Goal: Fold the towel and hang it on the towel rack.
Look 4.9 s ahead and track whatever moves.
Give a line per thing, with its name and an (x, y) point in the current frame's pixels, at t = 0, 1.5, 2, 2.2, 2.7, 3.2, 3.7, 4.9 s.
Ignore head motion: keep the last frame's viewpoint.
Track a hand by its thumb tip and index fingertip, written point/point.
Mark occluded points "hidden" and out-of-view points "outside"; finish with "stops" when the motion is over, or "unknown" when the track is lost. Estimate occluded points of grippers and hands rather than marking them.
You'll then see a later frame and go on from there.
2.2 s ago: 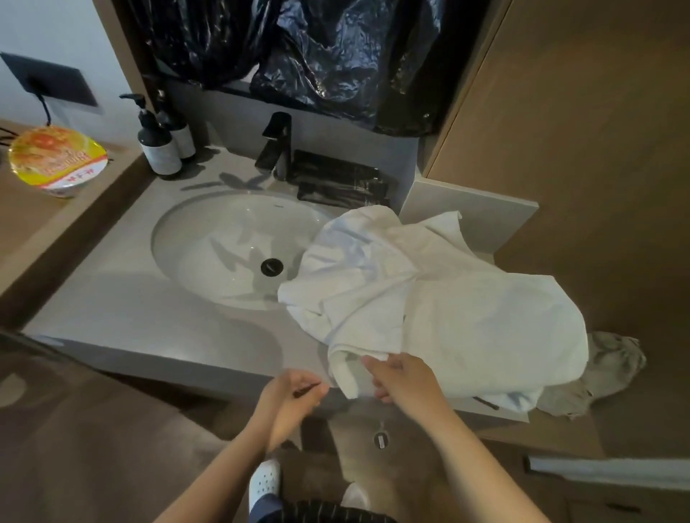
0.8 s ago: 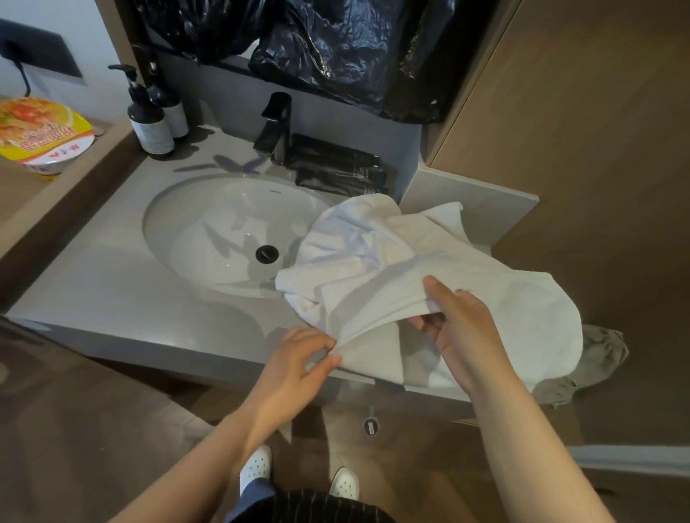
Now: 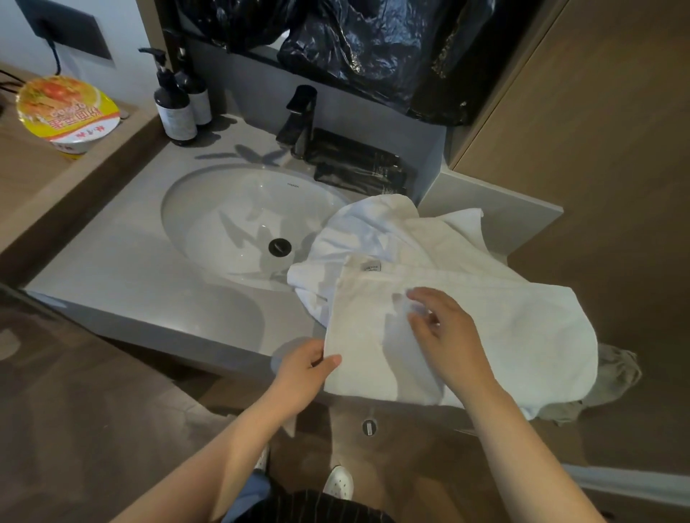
white hand towel with label: (464, 336) (464, 348) (464, 350) (467, 352) (460, 354) (435, 354) (431, 357) (431, 358)
left hand: (339, 351)/(343, 350) (329, 383)/(327, 397) (335, 378)/(332, 405) (340, 377)/(341, 389) (349, 372)/(351, 380) (336, 359)/(325, 368) (317, 345)/(303, 371) (343, 308)/(325, 295)
right hand: (413, 311)/(405, 292) (383, 295)/(390, 305) (364, 311)/(363, 292) (397, 317)/(391, 310) (437, 330)/(431, 312) (447, 339)/(457, 302) (458, 333)/(463, 307) (506, 314)/(512, 315)

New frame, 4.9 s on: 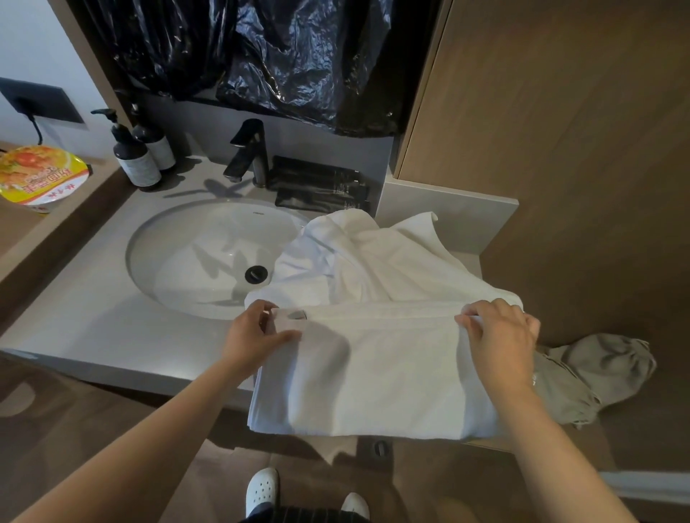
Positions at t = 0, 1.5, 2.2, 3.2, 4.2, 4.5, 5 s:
white hand towel with label: (388, 372) (386, 371) (390, 370) (378, 364) (342, 341) (364, 330) hidden
left hand: (296, 329)/(278, 318) (337, 376)/(340, 348) (379, 370)/(366, 340) (423, 394)/(388, 352) (356, 277)/(359, 285) (391, 217)/(391, 234) unknown
right hand: (464, 317)/(469, 317) (432, 365)/(429, 337) (490, 372)/(522, 361) (415, 304)/(443, 326) (428, 306)/(439, 308) (493, 354)/(501, 362) unknown

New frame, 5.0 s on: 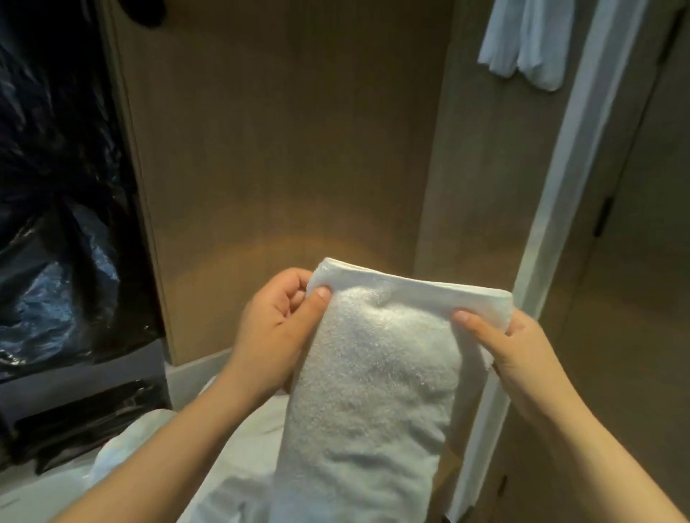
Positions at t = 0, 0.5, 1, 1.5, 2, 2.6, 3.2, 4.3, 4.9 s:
white hand towel with label: (372, 404) (571, 358) (557, 266) (499, 204) (471, 179) (478, 140) (497, 70) (461, 63) (478, 57)
left hand: (329, 286)/(332, 298) (526, 255)/(518, 268) (521, 201)/(518, 212) (468, 159)/(472, 166) (451, 133)/(450, 142) (486, 67)/(467, 80) outside outside outside
right hand: (463, 315)/(450, 300) (658, 286)/(629, 278) (609, 215)/(594, 217) (528, 166)/(523, 167) (483, 137)/(481, 142) (497, 90)/(497, 90) outside outside outside

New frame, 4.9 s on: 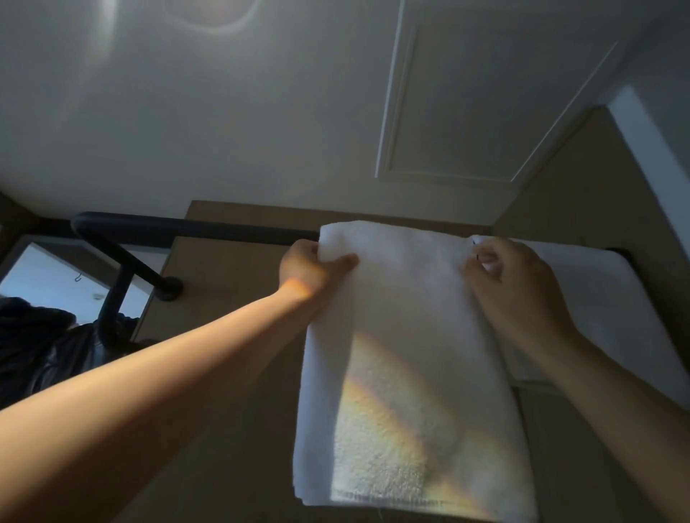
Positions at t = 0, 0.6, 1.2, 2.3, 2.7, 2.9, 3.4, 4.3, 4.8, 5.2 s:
white hand towel with label: (410, 372) (410, 345) (402, 315) (387, 305) (387, 290) (387, 293) (386, 296) stops
left hand: (352, 252)/(336, 265) (353, 229)/(321, 212) (361, 210)/(336, 221) (336, 229)/(319, 226) (332, 212)/(319, 208) (348, 227)/(317, 216) (350, 294)/(344, 317) (336, 319)/(330, 337) (352, 279)/(330, 292) (349, 290)/(333, 302)
right hand: (470, 258)/(471, 250) (448, 245)/(465, 241) (444, 223)/(456, 232) (450, 263)/(444, 282) (441, 232)/(458, 240) (443, 247)/(461, 248) (422, 306)/(432, 309) (423, 320)/(426, 330) (431, 336)/(448, 324) (371, 239)/(388, 215)

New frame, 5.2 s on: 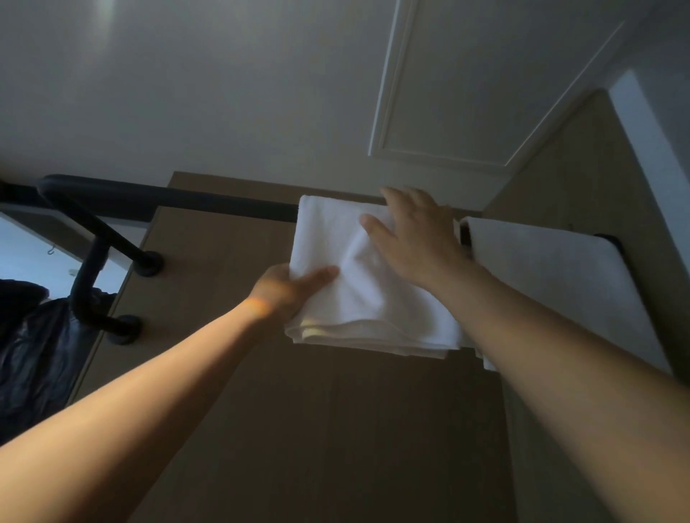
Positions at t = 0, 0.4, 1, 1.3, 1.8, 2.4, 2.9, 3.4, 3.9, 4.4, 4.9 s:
white hand towel with label: (372, 276) (378, 277) (391, 274) (392, 271) hidden hidden hidden hidden hidden hidden hidden
left hand: (340, 267)/(322, 280) (348, 267)/(333, 280) (343, 307)/(338, 318) (321, 377)/(310, 384) outside unknown
right hand: (365, 214)/(383, 191) (363, 226)/(385, 208) (367, 299)/(390, 246) (368, 403)/(370, 368) outside unknown

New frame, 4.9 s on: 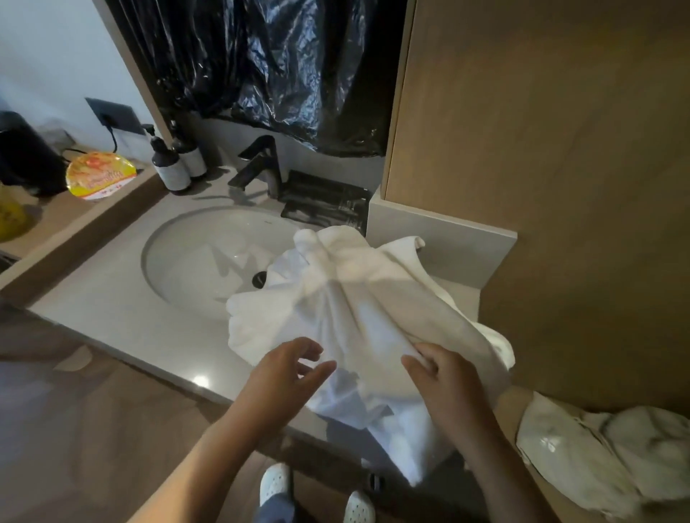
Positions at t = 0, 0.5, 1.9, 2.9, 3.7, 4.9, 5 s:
crumpled white towel: (361, 334) (359, 328) (357, 322) (360, 323) (355, 329) (349, 325) (349, 324)
left hand: (336, 357)/(326, 346) (346, 325)/(331, 340) (350, 260)/(332, 260) (353, 315)/(350, 319) (338, 287)/(341, 285) (302, 298)/(276, 315) (312, 291)/(298, 299)
right hand: (402, 352)/(402, 346) (400, 338)/(392, 338) (400, 340)/(448, 331) (452, 259)/(470, 247) (402, 353)/(411, 350) (391, 307)/(411, 291) (386, 314)/(405, 311)

